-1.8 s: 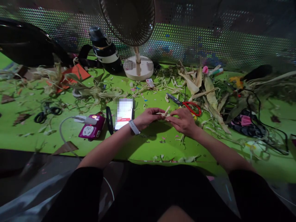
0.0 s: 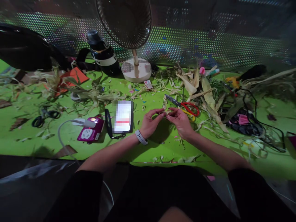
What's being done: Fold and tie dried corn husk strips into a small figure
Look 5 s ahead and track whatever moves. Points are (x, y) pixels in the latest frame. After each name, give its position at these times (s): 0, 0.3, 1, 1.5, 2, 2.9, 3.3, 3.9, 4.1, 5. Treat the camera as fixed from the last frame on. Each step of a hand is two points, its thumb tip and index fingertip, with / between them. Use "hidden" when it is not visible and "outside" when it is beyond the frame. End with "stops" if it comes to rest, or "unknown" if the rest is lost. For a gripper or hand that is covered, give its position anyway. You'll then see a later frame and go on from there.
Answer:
right hand: (167, 117)/(170, 110) (167, 117)/(168, 112) (164, 120)/(165, 120) (167, 116)/(167, 115) (167, 116)/(167, 116) (163, 118)/(165, 120) (165, 120)/(167, 116) stops

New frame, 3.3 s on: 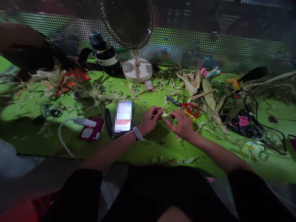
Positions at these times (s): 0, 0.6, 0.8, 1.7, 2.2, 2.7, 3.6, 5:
small knotted corn husk strip: (164, 113) (166, 115) (167, 114) (165, 115) (167, 114) (165, 114) (167, 118) (166, 113)
left hand: (163, 112)/(162, 111) (166, 115)/(166, 114) (167, 116)/(167, 113) (166, 118)/(166, 116) (167, 116)/(167, 115) (168, 116)/(166, 114) (169, 121)/(167, 120) (167, 114)/(166, 112)
right hand: (165, 120)/(167, 117) (167, 117)/(167, 118) (168, 115)/(169, 116) (168, 117)/(167, 116) (168, 114)/(171, 114) (168, 113)/(169, 115) (169, 116)/(167, 120) (165, 119)/(164, 118)

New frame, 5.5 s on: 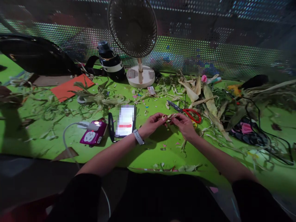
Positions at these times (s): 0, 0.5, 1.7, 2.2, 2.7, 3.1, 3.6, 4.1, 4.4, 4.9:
left hand: (167, 119)/(167, 119) (168, 119)/(167, 121) (169, 124)/(169, 119) (171, 129)/(165, 123) (170, 122)/(167, 120) (168, 121)/(166, 121) (167, 120)/(166, 117) (170, 124)/(168, 119) stops
right hand: (172, 120)/(171, 117) (170, 121)/(171, 119) (170, 122)/(172, 125) (170, 124)/(171, 127) (168, 126)/(167, 126) (164, 127)/(163, 127) (170, 126)/(168, 120) (169, 127)/(169, 125) (170, 124)/(170, 120) (169, 129)/(166, 130)

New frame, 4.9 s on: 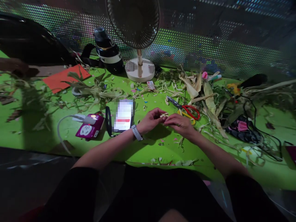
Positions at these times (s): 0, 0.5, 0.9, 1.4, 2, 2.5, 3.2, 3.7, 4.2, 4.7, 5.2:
small knotted corn husk strip: (164, 115) (165, 114) (164, 113) (164, 114) (165, 114) (165, 115) (169, 119) (166, 116) (167, 117) (169, 121) (168, 121)
right hand: (167, 125)/(164, 125) (170, 118)/(168, 116) (170, 119)/(164, 114) (170, 118)/(165, 116) (169, 116)/(167, 115) (169, 116)/(169, 114) (174, 113)/(170, 112) (168, 119)/(168, 113) (172, 113)/(170, 115) (171, 115)/(173, 121) (177, 110)/(176, 123)

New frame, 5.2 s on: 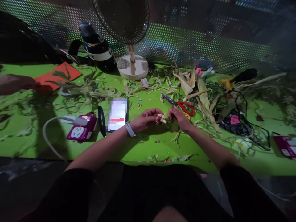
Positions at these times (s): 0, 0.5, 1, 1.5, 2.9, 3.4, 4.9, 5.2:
left hand: (161, 118)/(162, 115) (166, 123)/(164, 117) (167, 125)/(164, 120) (165, 121)/(162, 118) (162, 121)/(161, 118) (162, 124)/(163, 117) (160, 113)/(157, 116) (161, 113)/(157, 120)
right hand: (171, 107)/(171, 119) (164, 112)/(164, 120) (165, 113)/(169, 121) (167, 111)/(168, 121) (163, 117)/(168, 124) (162, 121)/(167, 125) (162, 118)/(164, 123) (161, 119)/(164, 124)

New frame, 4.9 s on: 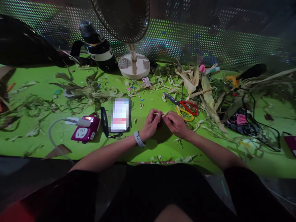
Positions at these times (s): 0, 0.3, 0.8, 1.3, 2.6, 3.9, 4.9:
small knotted corn husk strip: (162, 115) (163, 116) (166, 120) (168, 120) (163, 115) (168, 119) (164, 114)
left hand: (162, 113)/(160, 116) (163, 114)/(159, 121) (164, 116)/(160, 122) (166, 120)/(162, 126) (168, 120)/(166, 112) (169, 120)/(169, 123) (166, 116)/(164, 116)
right hand: (164, 119)/(167, 124) (164, 120)/(166, 125) (169, 114)/(170, 123) (168, 113)/(172, 121) (167, 113)/(167, 119) (166, 115)/(171, 123) (167, 117)/(167, 124)

